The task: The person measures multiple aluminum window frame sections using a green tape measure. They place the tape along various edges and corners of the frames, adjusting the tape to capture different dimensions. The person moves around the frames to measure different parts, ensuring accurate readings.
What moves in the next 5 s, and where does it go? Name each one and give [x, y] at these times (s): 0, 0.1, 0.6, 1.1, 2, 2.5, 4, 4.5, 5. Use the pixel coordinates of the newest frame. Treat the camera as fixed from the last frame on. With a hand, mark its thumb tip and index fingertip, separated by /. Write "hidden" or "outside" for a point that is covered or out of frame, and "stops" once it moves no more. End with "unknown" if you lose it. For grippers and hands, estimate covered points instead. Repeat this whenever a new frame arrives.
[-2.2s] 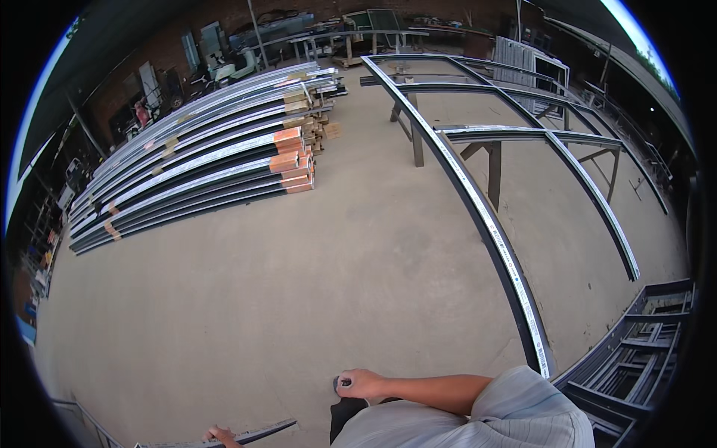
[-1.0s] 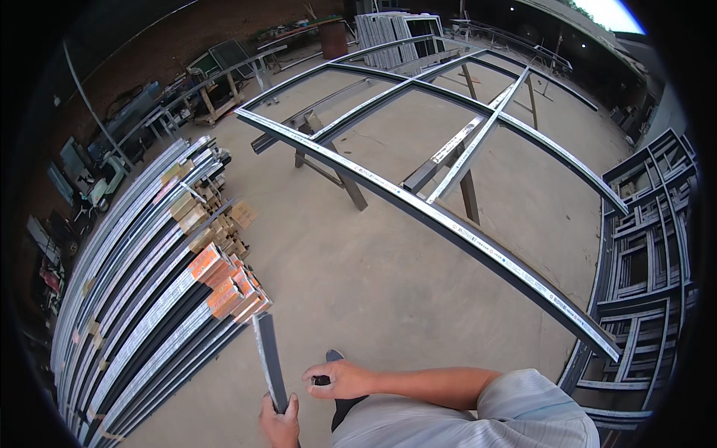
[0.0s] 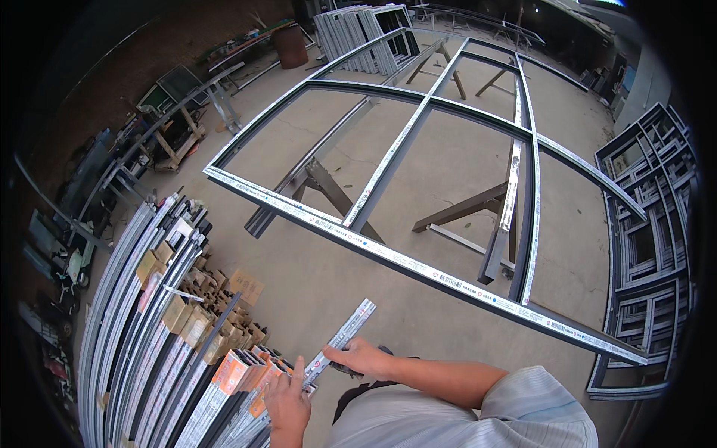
black tape measure with green blade: [343, 361] [337, 341] [340, 259] [341, 227] [321, 213] [313, 217] [261, 201] stops
short aluminum strip with white printed film: [315, 368] [307, 348] [264, 273] [267, 235] [262, 200] [255, 202] [216, 164] [227, 156] [233, 150]
left hand: [299, 389]/[298, 358] [288, 377]/[280, 344] [238, 293]/[229, 288] [244, 251]/[235, 245] [244, 205]/[244, 198] [236, 208]/[236, 201] [205, 170]/[204, 168] [211, 161]/[210, 161] [214, 154]/[214, 152]
right hand: [322, 349]/[326, 363] [317, 327]/[321, 342] [338, 236]/[334, 252] [344, 210]/[340, 222] [330, 200]/[326, 208] [323, 205]/[319, 211] [256, 201]/[267, 197] stops

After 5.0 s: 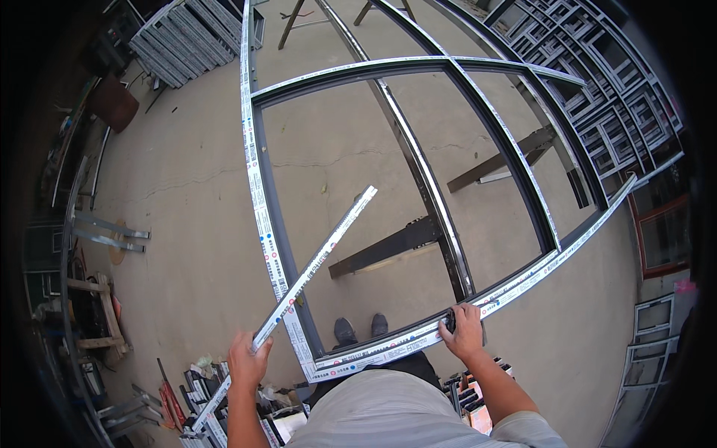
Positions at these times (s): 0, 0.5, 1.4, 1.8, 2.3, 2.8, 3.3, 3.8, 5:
black tape measure with green blade: [451, 320] [444, 325] [425, 331] [424, 334] [428, 340] stops
short aluminum strip with white printed film: [286, 302] [272, 300] [265, 272] [264, 265] [241, 221] [136, 104] [249, 58] [360, 101] [330, 97]
left hand: [268, 342]/[258, 339] [255, 340]/[245, 337] [230, 301]/[223, 294] [237, 289]/[227, 285] [216, 240]/[215, 226] [137, 99]/[143, 105] [235, 55]/[245, 62] [260, 104]/[264, 99] [256, 99]/[261, 99]
right hand: [442, 325]/[454, 309] [435, 327]/[448, 312] [415, 330]/[435, 323] [413, 332]/[448, 325] [232, 293]/[244, 284] [186, 211]/[204, 193] [235, 142]/[246, 152] [298, 134]/[291, 149] [293, 104]/[288, 116]

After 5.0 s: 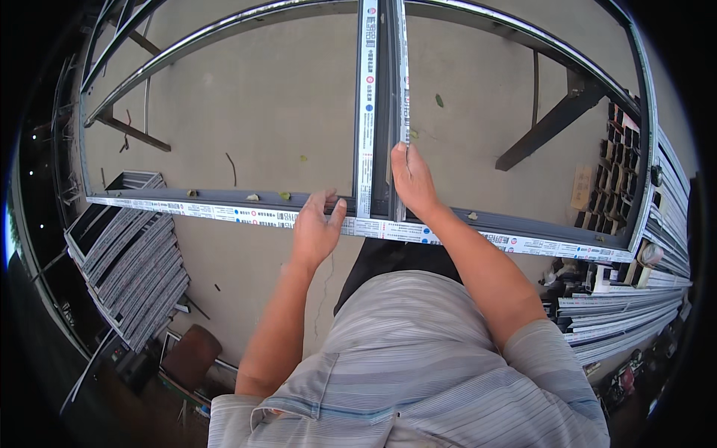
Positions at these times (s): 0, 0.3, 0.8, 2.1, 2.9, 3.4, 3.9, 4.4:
short aluminum strip with white printed film: [402, 78] [389, 83] [392, 89] [399, 123] [394, 117] [383, 78] [378, 37] [387, 32]
left hand: [341, 203]/[332, 194] [340, 201]/[330, 191] [340, 190]/[330, 185] [304, 194]/[297, 188] [317, 169]/[310, 164] [380, 93]/[356, 92] [389, 69]/[356, 69] [395, 77]/[364, 76]
right hand: [398, 143]/[397, 157] [381, 140]/[383, 154] [376, 143]/[385, 156] [380, 142]/[386, 152] [377, 144]/[387, 153] [372, 160]/[383, 163] [369, 163]/[378, 170] [378, 167]/[387, 176]

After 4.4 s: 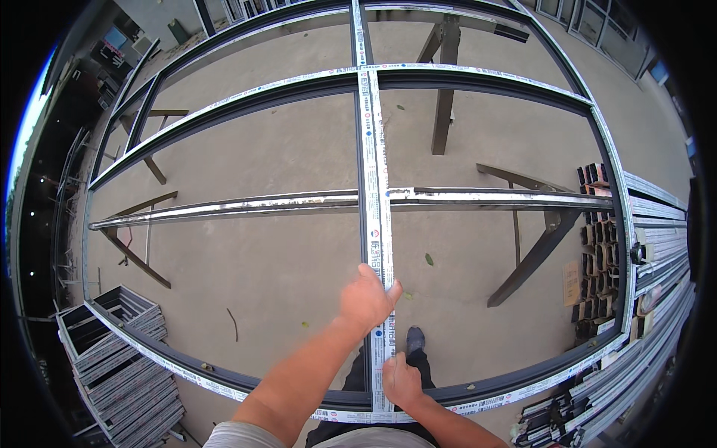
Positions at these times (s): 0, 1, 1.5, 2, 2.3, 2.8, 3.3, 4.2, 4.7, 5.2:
short aluminum strip with white printed film: [384, 230] [393, 271] [380, 280] [373, 247] stops
left hand: [395, 283]/[368, 283] [402, 273]/[369, 265] [392, 315]/[362, 286] [384, 384]/[350, 358] [379, 377]/[347, 367] [369, 366]/[342, 354] [478, 333]/[469, 305] [581, 341]/[569, 324] [623, 268]/[623, 241] [618, 258]/[614, 243]
right hand: [385, 361]/[393, 365] [411, 372]/[416, 379] [472, 412]/[473, 412] [477, 430]/[474, 434] [472, 435]/[467, 439] [477, 437]/[470, 439] [490, 432]/[485, 434] [551, 418]/[545, 420] [574, 400]/[569, 403] [609, 350]/[605, 353]

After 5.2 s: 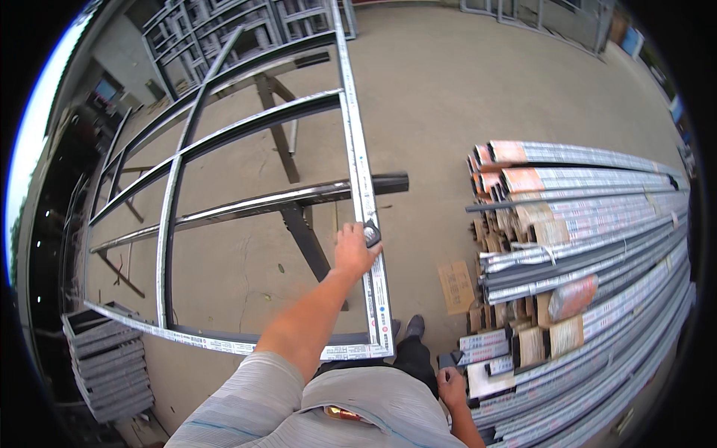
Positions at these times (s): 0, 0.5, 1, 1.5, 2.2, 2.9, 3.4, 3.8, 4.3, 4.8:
black tape measure with green blade: [371, 234] [405, 303] [389, 300] [384, 288] [363, 287] [374, 192] [386, 147] [389, 117] [391, 102] [388, 97]
left hand: [379, 247]/[361, 229] [414, 314]/[402, 290] [406, 317]/[390, 296] [387, 313]/[375, 301] [365, 304]/[362, 309] [316, 268]/[314, 278] [278, 259]/[280, 264] [300, 208]/[303, 211] [341, 159]/[345, 163] [347, 141]/[351, 146]
right hand: [442, 372]/[441, 374] [418, 297]/[420, 279] [385, 315]/[383, 288] [382, 303]/[375, 295] [361, 302]/[359, 299] [382, 210]/[371, 215] [395, 169]/[393, 170] [394, 138]/[393, 140] [397, 119]/[394, 123] [392, 111]/[390, 115]

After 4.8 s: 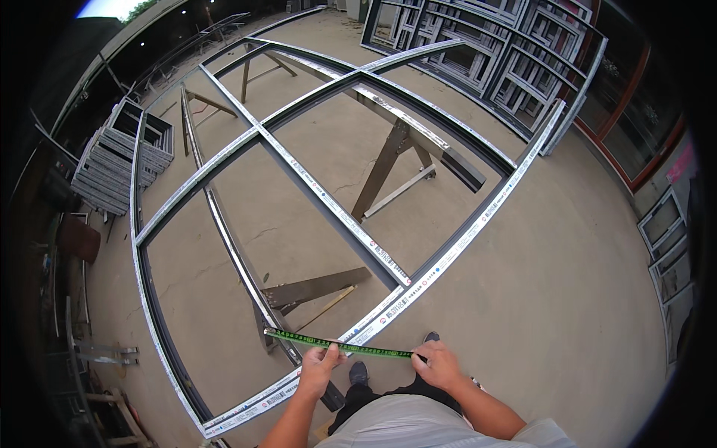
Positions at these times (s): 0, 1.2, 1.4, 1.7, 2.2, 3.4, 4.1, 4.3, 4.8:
black tape measure with green blade: [421, 357] [533, 213] [541, 184] [536, 160] [533, 162] [522, 157] [530, 165] stops
left hand: [335, 345]/[341, 344] [418, 212]/[423, 220] [395, 197]/[398, 202] [395, 207]/[399, 214] [437, 262]/[440, 265] [422, 276]/[430, 279] [391, 305]/[391, 311] [387, 309]/[388, 316] [389, 305]/[393, 310]
right hand: [415, 358]/[414, 353] [526, 221]/[524, 218] [535, 197]/[533, 194] [533, 172]/[531, 169] [531, 171]/[529, 170] stops

